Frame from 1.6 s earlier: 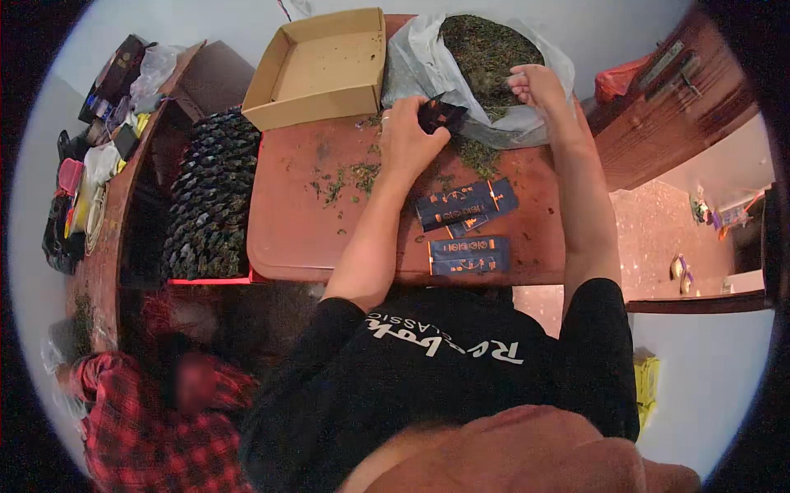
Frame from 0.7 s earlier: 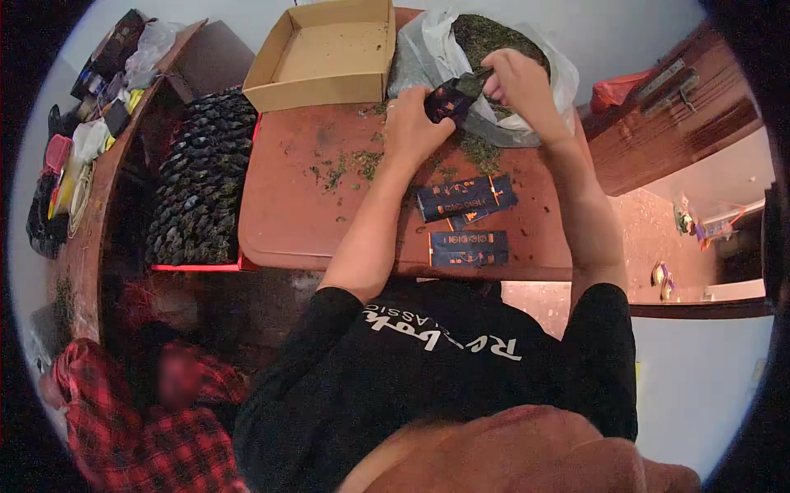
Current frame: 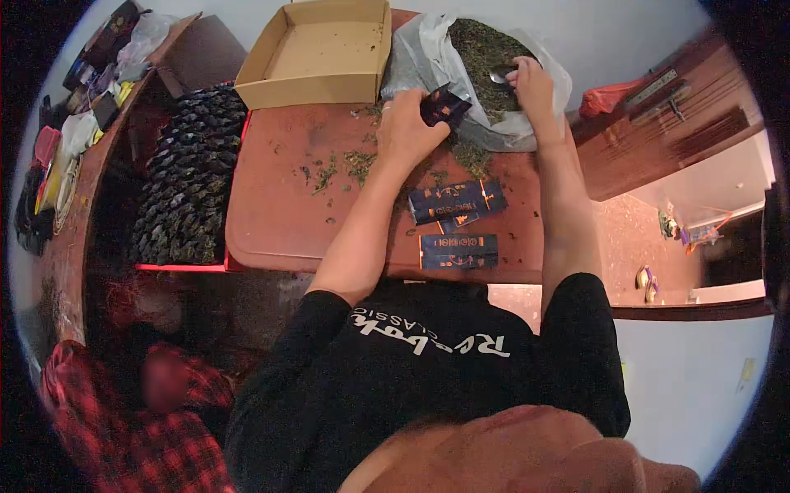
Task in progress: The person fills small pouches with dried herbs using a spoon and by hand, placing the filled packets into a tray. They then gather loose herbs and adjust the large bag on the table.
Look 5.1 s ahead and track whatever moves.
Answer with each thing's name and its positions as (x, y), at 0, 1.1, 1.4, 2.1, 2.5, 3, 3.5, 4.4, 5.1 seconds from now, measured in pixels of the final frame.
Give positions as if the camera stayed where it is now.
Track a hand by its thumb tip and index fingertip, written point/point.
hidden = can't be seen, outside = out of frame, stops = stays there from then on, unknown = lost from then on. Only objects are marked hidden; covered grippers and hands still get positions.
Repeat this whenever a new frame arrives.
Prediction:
metal spoon: (509, 73) (511, 76) (496, 79) (522, 77) (517, 88) (512, 98) (512, 83) (555, 127) (554, 141)
dark blue foil pouch: (444, 108) (445, 107) (445, 107) (446, 107) (450, 109) (449, 111) (450, 109) (445, 103) (150, 286)
left hand: (440, 123)/(422, 97) (440, 125)/(423, 96) (441, 124)/(422, 95) (442, 125)/(425, 99) (444, 126)/(427, 100) (444, 127)/(429, 99) (444, 127)/(429, 100) (443, 126)/(426, 98) (169, 283)/(148, 285)
right hand: (512, 70)/(513, 62) (527, 63)/(514, 65) (513, 62)/(499, 67) (526, 67)/(531, 61) (506, 90)/(506, 94) (531, 83)/(520, 83) (531, 66)/(517, 70) (577, 131)/(571, 122) (579, 147)/(569, 138)

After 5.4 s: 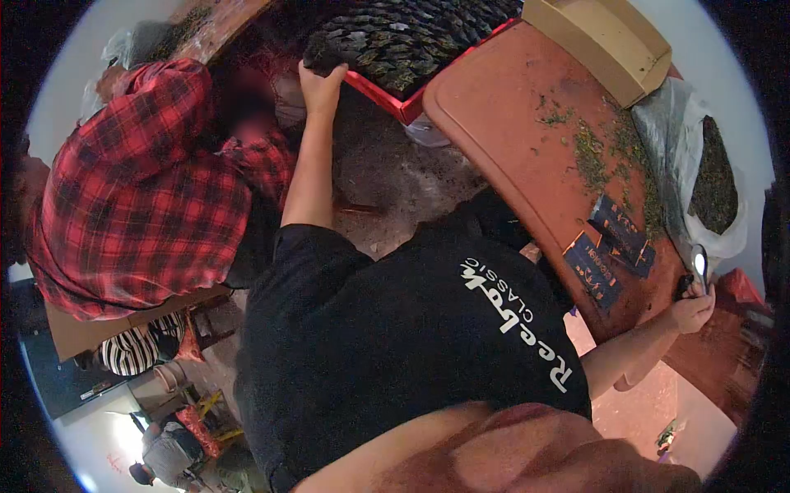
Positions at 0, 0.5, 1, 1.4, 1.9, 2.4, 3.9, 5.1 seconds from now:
dark blue foil pouch: (323, 54) (350, 56) hidden hidden hidden hidden hidden hidden
dark blue foil pouch: (622, 233) (622, 233) (622, 233) (622, 233) (624, 238) (636, 187) (675, 226) (664, 205)
left hand: (345, 63)/(323, 52) (369, 64)/(340, 45) (379, 64)/(372, 50) (470, 74)/(457, 43) (599, 233)/(628, 204) (635, 202)/(661, 172) (672, 264)/(700, 224) (666, 222)/(686, 203)

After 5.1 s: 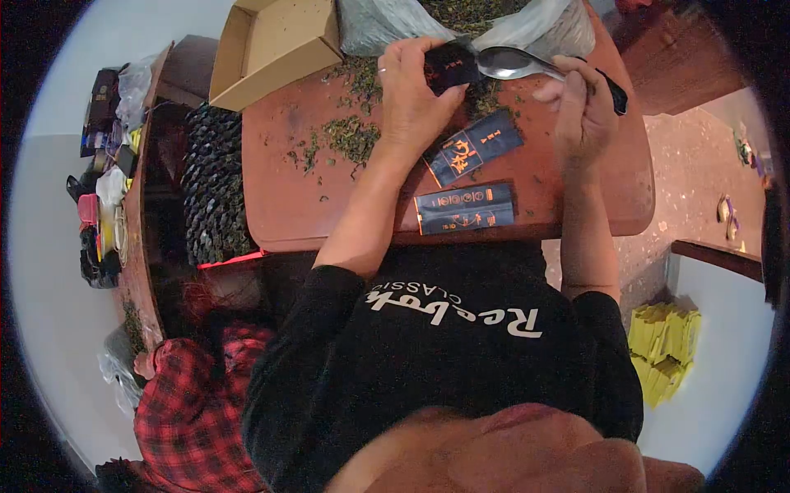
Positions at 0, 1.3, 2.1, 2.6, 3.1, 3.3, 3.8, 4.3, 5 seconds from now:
metal spoon: (526, 64) (531, 66) (539, 60) (533, 66) (522, 74) (517, 76) (495, 89) (511, 76) (545, 2)
dark blue foil pouch: (449, 68) (455, 70) (464, 70) (467, 72) (473, 75) (472, 75) (473, 82) (470, 77) (449, 52)
left hand: (458, 83)/(438, 46) (452, 87)/(441, 53) (460, 89)/(445, 54) (464, 94)/(450, 55) (476, 102)/(458, 57) (477, 101)/(459, 57) (470, 101)/(466, 63) (470, 97)/(460, 61) (447, 73)/(423, 44)
right hand: (570, 74)/(558, 58) (561, 75)/(549, 59) (579, 79)/(568, 60) (560, 76)/(547, 62) (556, 71)/(535, 64) (550, 74)/(529, 65) (515, 99)/(500, 86) (543, 90)/(527, 76) (582, 4)/outside

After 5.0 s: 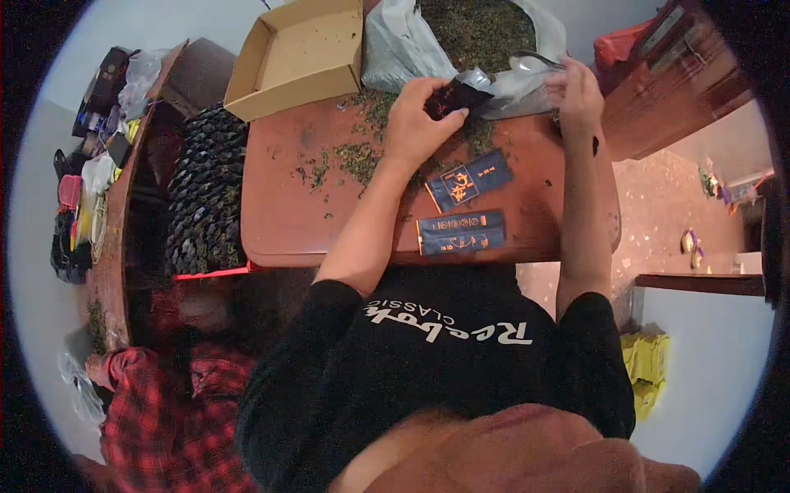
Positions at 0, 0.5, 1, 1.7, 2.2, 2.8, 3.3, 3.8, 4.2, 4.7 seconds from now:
metal spoon: (543, 63) hidden hidden (510, 40) (491, 47) (505, 41) (500, 45) (496, 49) (493, 52) (501, 45)
dark blue foil pouch: (457, 97) (450, 89) (447, 89) stops
left hand: (462, 114)/(446, 87) (454, 107)/(436, 82) (452, 107)/(430, 80) (445, 105)/(424, 83) stops
right hand: (572, 66)/(558, 60) (503, 40)/(509, 41) (505, 34)/(494, 40) (520, 22)/(509, 28) (500, 20)/(491, 30) (523, 15)/(512, 14) (499, 43)/(489, 49) (490, 44)/(479, 49) (514, 35)/(501, 35) (520, 25)/(506, 29)

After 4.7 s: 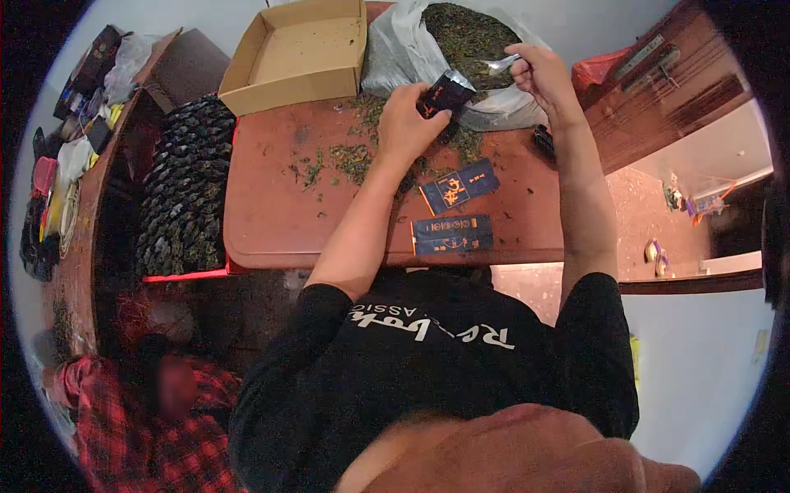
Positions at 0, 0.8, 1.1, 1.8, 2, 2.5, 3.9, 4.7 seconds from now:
metal spoon: (500, 64) (496, 68) (494, 70) (489, 73) (498, 65) (492, 67) (543, 96) (547, 127)
dark blue foil pouch: (444, 95) (444, 95) (445, 94) (441, 94) (442, 93) (441, 95) (434, 92) (194, 290)
left hand: (447, 115)/(424, 88) (445, 115)/(424, 90) (446, 115)/(425, 88) (443, 113)/(422, 88) (443, 114)/(422, 88) (444, 114)/(424, 90) (443, 110)/(421, 82) (213, 291)/(194, 286)
right hand: (520, 48)/(506, 50) (512, 48)/(502, 48) (483, 59)/(475, 62) (504, 59)/(493, 61) (513, 52)/(502, 54) (505, 46)/(494, 51) (575, 99)/(559, 91) (573, 132)/(563, 122)

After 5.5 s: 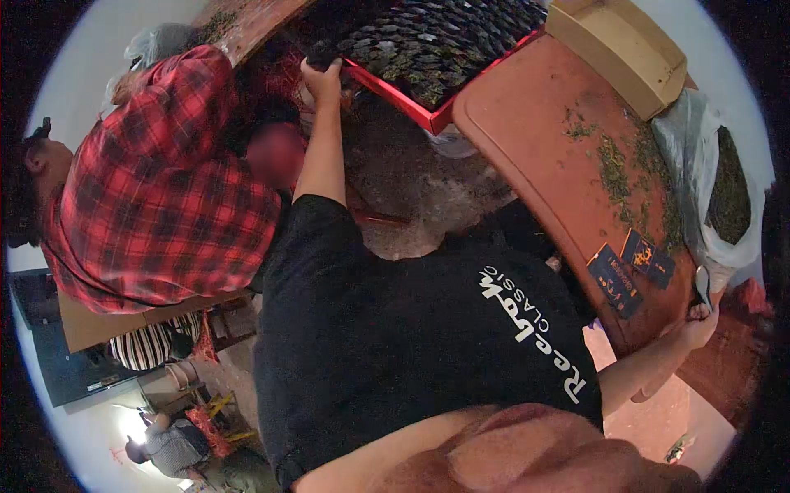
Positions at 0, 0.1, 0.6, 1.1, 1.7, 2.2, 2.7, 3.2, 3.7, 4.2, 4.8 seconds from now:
metal spoon: (705, 293) (704, 292) (699, 284) (696, 282) (692, 277) (694, 278) (702, 290) (717, 296) (702, 259) (695, 254) (693, 251)
dark blue foil pouch: (322, 55) (324, 51) (341, 51) hidden hidden hidden hidden hidden hidden hidden hidden
dark blue foil pouch: (648, 259) (648, 259) (648, 259) (648, 259) (648, 259) (654, 264) (669, 229) (672, 224) stops
left hand: (340, 58)/(315, 53) (342, 54)/(317, 49) (353, 58)/(329, 47) (358, 50)/(354, 37) (506, 76)/(509, 56) (645, 272)/(666, 251) (658, 244)/(681, 217) (663, 238)/(687, 217) (663, 245)/(686, 213) (661, 231)/(682, 209) (659, 224)/(678, 202)
right hand: (713, 311)/(713, 300) (714, 310)/(713, 299) (713, 299)/(712, 286) (713, 295)/(712, 283) (708, 293)/(707, 281) (709, 292)/(708, 281) (715, 307)/(714, 292) (726, 318)/(728, 302) (713, 266)/(709, 255) (711, 262)/(704, 249) (710, 261)/(703, 249)

